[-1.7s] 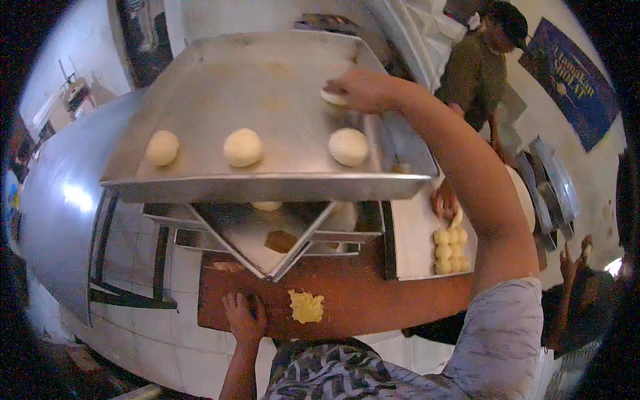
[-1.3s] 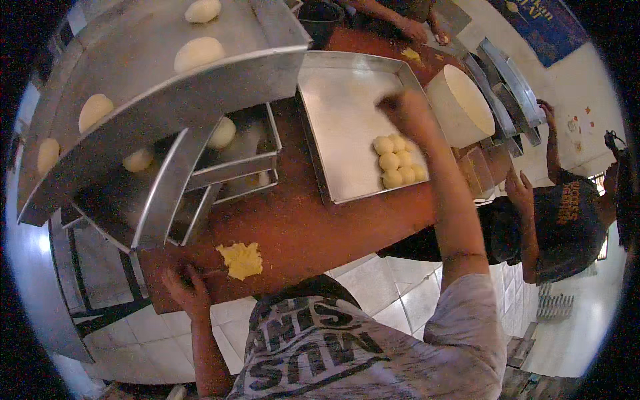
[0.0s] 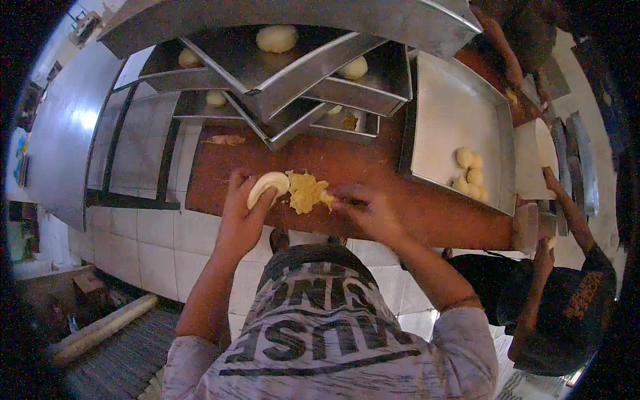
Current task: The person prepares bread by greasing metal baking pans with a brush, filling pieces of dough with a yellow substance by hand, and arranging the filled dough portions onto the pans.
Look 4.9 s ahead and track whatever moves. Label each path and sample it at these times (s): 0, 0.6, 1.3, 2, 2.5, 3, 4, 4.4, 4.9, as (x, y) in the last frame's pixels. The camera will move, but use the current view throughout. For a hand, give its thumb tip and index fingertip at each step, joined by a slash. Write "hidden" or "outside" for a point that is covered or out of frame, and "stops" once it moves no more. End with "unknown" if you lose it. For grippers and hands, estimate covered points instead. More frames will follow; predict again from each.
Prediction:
pale dough ball: (267, 187) (321, 177) (335, 202) (311, 218) (304, 188) (325, 201) outside outside hidden
pale dough ball: hidden hidden hidden hidden hidden hidden hidden (461, 152) (373, 188)
dab of yellow filling: (327, 198) (328, 181) hidden hidden hidden hidden hidden hidden hidden
left hand: (272, 194)/(269, 180) (319, 202)/(325, 163) (343, 196)/(338, 195) (322, 171)/(327, 185) (345, 205)/(330, 169) (333, 215)/(325, 183) (249, 186)/(235, 178) (227, 181)/(215, 175) (325, 215)/(317, 183)
right hand: (339, 209)/(331, 196) (346, 202)/(347, 168) (345, 206)/(346, 175) (332, 228)/(328, 215) (330, 183)/(324, 177) (329, 224)/(303, 193) outside (482, 119)/(483, 114) (404, 187)/(390, 171)

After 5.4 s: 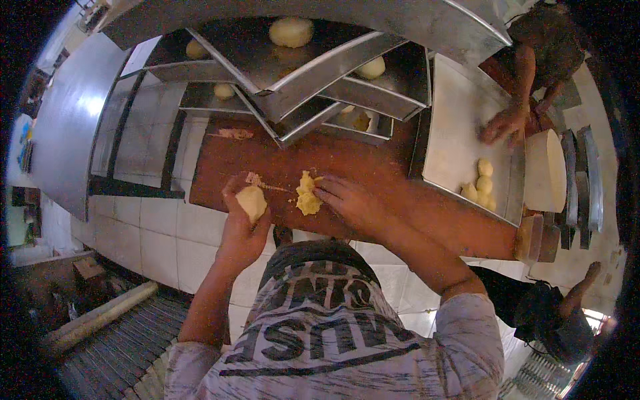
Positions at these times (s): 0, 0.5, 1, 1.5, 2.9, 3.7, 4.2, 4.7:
pale dough ball: (251, 202) (321, 166) (329, 177) (329, 199) (287, 167) hidden outside hidden
pale dough ball: hidden hidden hidden hidden hidden hidden (480, 158) (498, 158)
dab of yellow filling: hidden (350, 165) (334, 180) hidden hidden hidden hidden hidden
left hand: (266, 209)/(252, 185) (332, 174)/(328, 157) (334, 198)/(329, 153) (331, 167)/(333, 177) (328, 169)/(311, 151) (254, 167)/(242, 158) (239, 169)/(226, 157) (284, 178)/(276, 163)
right hand: (337, 203)/(315, 188) (361, 174)/(355, 164) (347, 187)/(346, 156) (338, 197)/(340, 177) (332, 178)/(329, 153) outside (505, 27)/(509, 29) (494, 174)/(491, 161)

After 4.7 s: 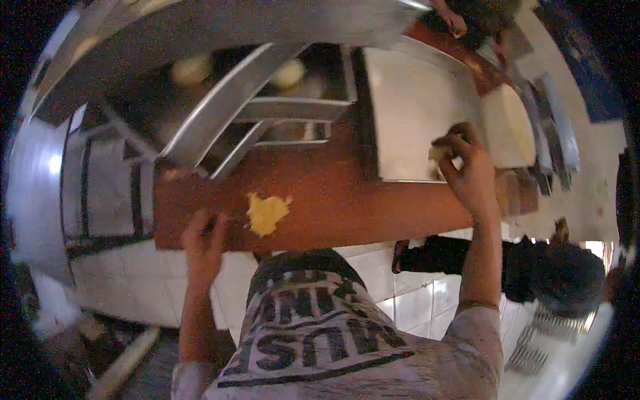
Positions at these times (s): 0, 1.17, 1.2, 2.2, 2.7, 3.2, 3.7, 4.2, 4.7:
pale dough ball: (439, 155) (282, 195) (287, 193) (314, 228) (294, 216) (260, 260) (262, 204) hidden outside
left hand: (232, 223)/(223, 209) (283, 199)/(281, 184) (288, 199)/(287, 184) (307, 209)/(299, 193) (288, 197)/(295, 195) (220, 179)/(294, 157) (286, 205)/(263, 190) (228, 204)/(215, 187) (222, 210)/(210, 195)
right hand: (443, 162)/(438, 149) (319, 202)/(314, 194) (318, 201)/(314, 189) (319, 220)/(312, 195) (304, 210)/(297, 190) (283, 264)/(279, 249) (295, 225)/(284, 192) unknown

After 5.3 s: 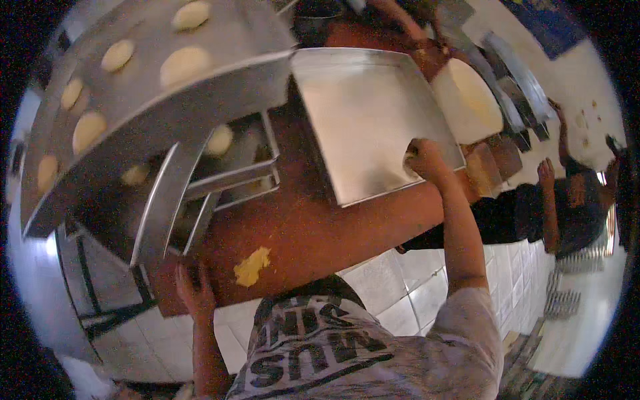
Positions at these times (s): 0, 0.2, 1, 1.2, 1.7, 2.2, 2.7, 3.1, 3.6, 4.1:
pale dough ball: (412, 162) (319, 189) (201, 294) (221, 271) (250, 229) (232, 246) (241, 275) (241, 294) (210, 275) (207, 328)
dab of yellow filling: hidden hidden hidden (277, 243) (250, 229) hidden hidden hidden hidden hidden
left hand: (198, 269)/(190, 263) (224, 284)/(238, 275) (205, 302)/(187, 283) (224, 275)/(211, 258) (251, 253)/(250, 221) (214, 215)/(237, 220) (224, 246)/(245, 242) (230, 256)/(246, 257) (258, 272)/(224, 237) (240, 279)/(209, 248)
right hand: (407, 158)/(411, 150) (336, 216)/(333, 193) (295, 255)/(275, 244) (287, 248)/(280, 238) (285, 245)/(271, 209) (271, 268)/(254, 252) (269, 278)/(261, 264) (272, 295)/(256, 286) (243, 254)/(235, 248) (236, 341)/(179, 329)

